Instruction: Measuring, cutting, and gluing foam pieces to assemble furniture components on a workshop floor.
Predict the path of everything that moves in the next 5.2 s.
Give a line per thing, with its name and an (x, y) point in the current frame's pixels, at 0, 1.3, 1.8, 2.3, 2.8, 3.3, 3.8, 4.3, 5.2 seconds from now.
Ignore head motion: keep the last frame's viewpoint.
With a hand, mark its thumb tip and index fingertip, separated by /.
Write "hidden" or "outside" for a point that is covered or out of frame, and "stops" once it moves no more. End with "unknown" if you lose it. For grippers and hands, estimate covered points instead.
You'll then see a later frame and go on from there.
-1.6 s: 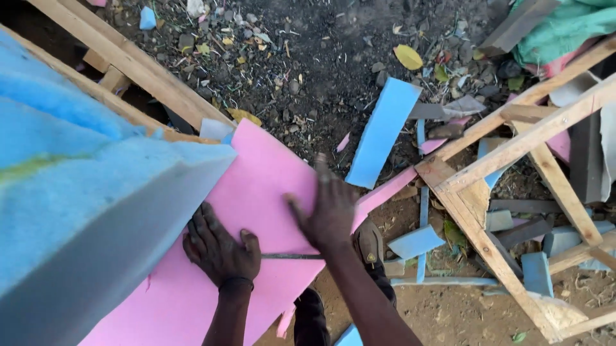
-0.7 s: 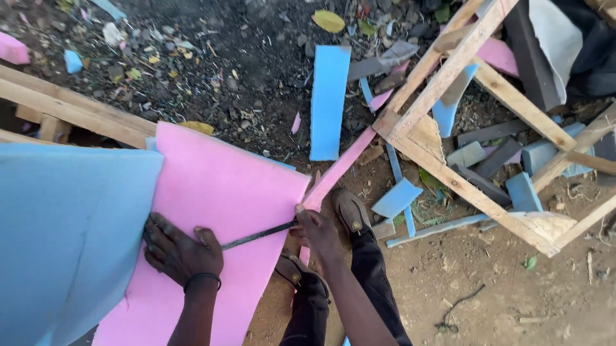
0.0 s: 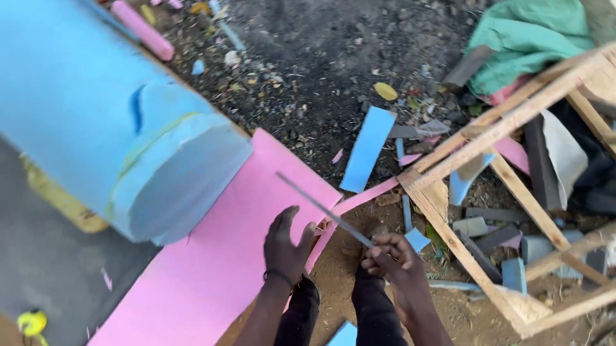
hacksaw blade: (327, 211) (304, 49) (315, 65) (329, 85) (354, 242) (360, 208) (383, 228) (350, 219) (332, 200)
left hand: (309, 225)/(296, 209) (317, 65)/(340, 70) (291, 31)/(298, 30) (275, 73)/(305, 70) (374, 254)/(352, 242) (367, 258)/(357, 243) (369, 204)/(362, 196) (316, 197)/(315, 187) (329, 200)/(327, 188)
right hand: (372, 252)/(373, 245) (353, 22)/(346, 32) (301, 17)/(293, 30) (258, 48)/(270, 79) (331, 230)/(329, 229) (361, 270)/(371, 276) (357, 249)/(360, 248) (355, 242)/(348, 239) (336, 206)/(330, 204)

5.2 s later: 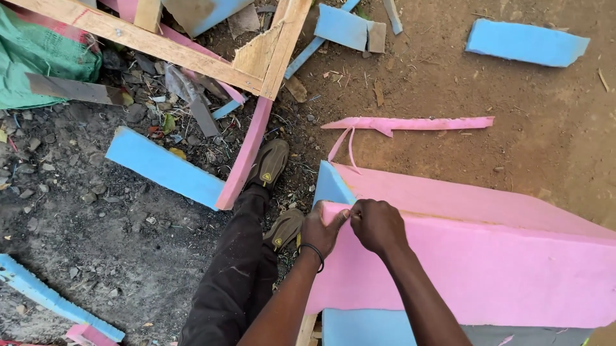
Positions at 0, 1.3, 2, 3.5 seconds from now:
hacksaw blade: (350, 211) (352, 282) (336, 274) (335, 321)
left hand: (351, 212)/(336, 209) (334, 243)/(318, 246) (327, 262)/(311, 262) (320, 278)/(305, 267)
right hand: (359, 220)/(359, 226) (368, 305)/(366, 301) (343, 282)/(342, 281) (346, 344)/(344, 333)

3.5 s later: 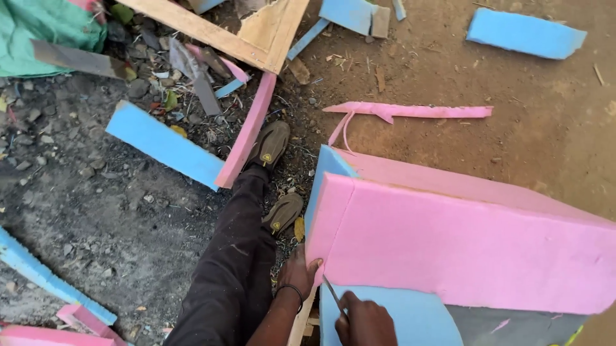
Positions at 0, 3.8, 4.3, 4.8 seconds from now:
hacksaw blade: (335, 297) hidden outside outside
short thick pink foam offcut: (329, 223) (444, 277) stops
left hand: (320, 258)/(306, 248) (349, 198)/(318, 181) (348, 206)/(327, 169) (312, 223)/(307, 216)

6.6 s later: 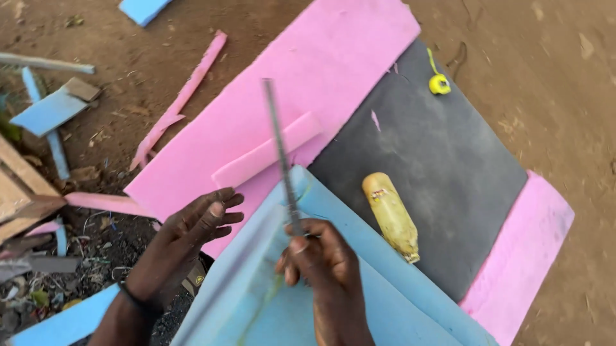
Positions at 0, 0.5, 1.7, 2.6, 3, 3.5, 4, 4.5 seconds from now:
hacksaw blade: (283, 161) (235, 143) (66, 344) (53, 263) (121, 222) (157, 203) (168, 195) (172, 225)
yellow glue bottle: (391, 216) (395, 198) (385, 176) (419, 240) (351, 285) (402, 268) (515, 259) (485, 270)
left hand: (220, 208)/(238, 195) (244, 212)/(278, 230) outside (62, 306)/(92, 317) (120, 266)/(138, 290) (174, 255)/(180, 273) (187, 252)/(154, 291) (183, 290)/(169, 320)
right hand: (297, 242)/(288, 233) (391, 208)/(400, 203) (346, 97)/(328, 112) (437, 223)/(391, 210) (394, 292)/(329, 241) (465, 288)/(397, 227) (580, 298)/(527, 219) (606, 345)/(519, 222)

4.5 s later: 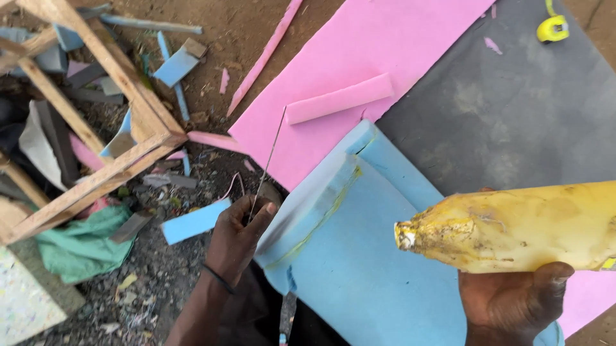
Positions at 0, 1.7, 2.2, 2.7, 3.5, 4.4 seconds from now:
hacksaw blade: (269, 161) (290, 135) (307, 96) (378, 129) (352, 142) (350, 151)
yellow glue bottle: (515, 229) hidden hidden (478, 171) (394, 63) (394, 71)
left hand: (274, 205)/(265, 222) (292, 181)/(285, 185) (297, 126)/(284, 135) (363, 154)/(355, 151) (359, 155)/(355, 156) (356, 163)/(353, 164)

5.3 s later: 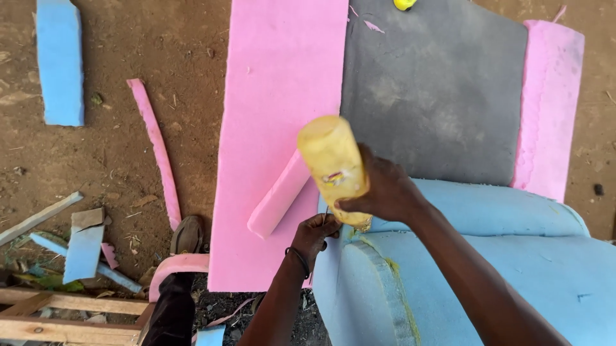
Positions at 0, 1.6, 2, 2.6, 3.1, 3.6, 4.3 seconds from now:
hacksaw blade: (325, 215) (285, 234) (361, 280) outside outside outside outside
yellow glue bottle: (334, 171) outside outside outside outside outside outside
left hand: (343, 220)/(341, 223) (315, 264)/(316, 280) (360, 339)/(345, 337) outside outside outside outside/(499, 340)
right hand: (335, 206)/(355, 148) outside outside outside outside outside outside

